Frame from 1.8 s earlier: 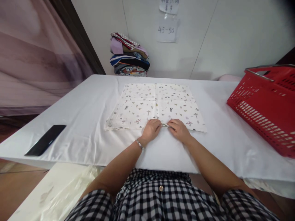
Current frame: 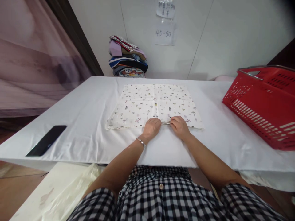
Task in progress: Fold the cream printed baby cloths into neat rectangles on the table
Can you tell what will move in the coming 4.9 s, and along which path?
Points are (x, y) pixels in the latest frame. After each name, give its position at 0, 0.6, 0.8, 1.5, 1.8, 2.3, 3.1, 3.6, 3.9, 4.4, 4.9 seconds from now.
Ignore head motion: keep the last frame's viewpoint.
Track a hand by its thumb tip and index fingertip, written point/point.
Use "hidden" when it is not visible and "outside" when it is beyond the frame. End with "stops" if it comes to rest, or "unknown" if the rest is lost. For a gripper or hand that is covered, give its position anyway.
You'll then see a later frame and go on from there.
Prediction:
left hand: (160, 124)/(160, 125) (159, 125)/(162, 125) (159, 126)/(162, 127) (161, 125)/(163, 126) (161, 125)/(162, 125) (160, 125)/(162, 125) (161, 125)/(163, 125) (163, 126)/(164, 124) (173, 125)/(174, 124) (175, 122)/(176, 122) (174, 122)/(176, 124)
right hand: (171, 123)/(169, 125) (171, 124)/(168, 124) (171, 124)/(168, 126) (171, 125)/(167, 125) (175, 125)/(171, 124) (202, 124)/(204, 130) (201, 125)/(203, 128) (194, 125)/(193, 124) (191, 125)/(188, 124) (193, 123)/(189, 123) (195, 121)/(191, 122)

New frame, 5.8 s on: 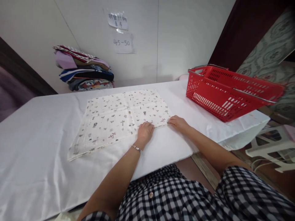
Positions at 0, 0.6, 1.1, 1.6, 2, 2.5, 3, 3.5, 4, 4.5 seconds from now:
left hand: (153, 128)/(154, 128) (153, 127)/(153, 129) (151, 127)/(153, 128) (153, 129)/(154, 129) (151, 129)/(153, 130) (149, 128)/(153, 128) (151, 132)/(154, 131) (151, 132)/(156, 131) (152, 132)/(155, 132) (154, 135)/(156, 135)
right hand: (170, 123)/(167, 124) (171, 122)/(169, 124) (170, 123)/(168, 124) (170, 124)/(168, 124) (172, 124)/(167, 124) (174, 120)/(170, 120) (178, 126)/(173, 126) (162, 125)/(159, 121) (152, 114)/(151, 110) (142, 102)/(143, 98)

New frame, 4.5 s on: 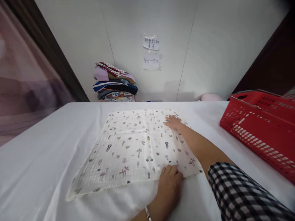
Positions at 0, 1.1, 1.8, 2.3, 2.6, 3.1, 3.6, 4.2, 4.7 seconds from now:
left hand: (178, 179)/(181, 180) (179, 182)/(181, 182) (179, 183)/(182, 181) (183, 178)/(181, 181) (183, 183)/(182, 181) (181, 184)/(182, 180) (181, 184)/(182, 181) (178, 184)/(183, 181) (178, 183)/(182, 181)
right hand: (164, 123)/(165, 117) (172, 118)/(175, 114) (145, 141)/(144, 131) (142, 116)/(144, 112) (145, 118)/(146, 115) (158, 116)/(161, 112) (159, 115)/(160, 112) (170, 140)/(170, 130) (162, 126)/(164, 118)

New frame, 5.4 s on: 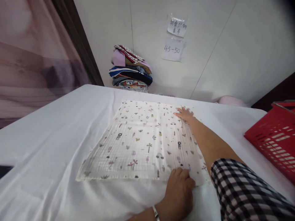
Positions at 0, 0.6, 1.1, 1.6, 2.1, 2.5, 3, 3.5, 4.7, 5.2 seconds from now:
cream printed baby cloth: (155, 136) (154, 135) (156, 139) (158, 138) (158, 139) (158, 141) stops
left hand: (189, 190)/(193, 192) (185, 184)/(194, 182) (184, 178)/(190, 173) (184, 176)/(189, 168) (191, 179)/(190, 178) (190, 177)/(190, 179) (190, 176)/(189, 178) (190, 176)/(190, 178) (192, 178)/(192, 181) (191, 178)/(192, 180)
right hand: (174, 113)/(178, 109) (207, 167)/(202, 156) (218, 185)/(210, 173) (225, 184)/(210, 171) (226, 188)/(215, 176) (214, 179)/(208, 178) (218, 181)/(213, 180) (212, 181)/(207, 178) stops

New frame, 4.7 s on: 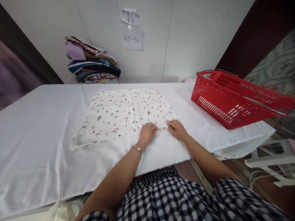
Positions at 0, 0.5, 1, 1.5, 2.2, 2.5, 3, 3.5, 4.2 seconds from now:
right hand: (170, 127)/(166, 125) (168, 127)/(166, 126) (167, 128)/(166, 125) (166, 128)/(165, 126) (169, 126)/(166, 126) (170, 126)/(167, 126) (177, 126)/(174, 126) (181, 126)/(178, 126) (174, 129)/(169, 126)

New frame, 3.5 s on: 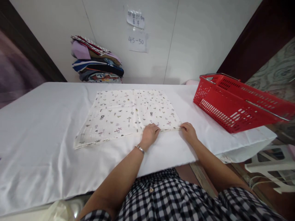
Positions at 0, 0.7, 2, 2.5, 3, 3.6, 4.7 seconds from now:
left hand: (159, 130)/(160, 132) (159, 130)/(160, 132) (156, 132)/(158, 132) (142, 133)/(144, 133) (142, 132)/(144, 134) (142, 132)/(144, 132) (138, 133)/(140, 133)
right hand: (183, 128)/(180, 128) (176, 130)/(172, 128) (164, 134)/(162, 127) (162, 134)/(160, 126) (160, 135)/(157, 128) (157, 132)/(154, 129) (145, 133)/(142, 133)

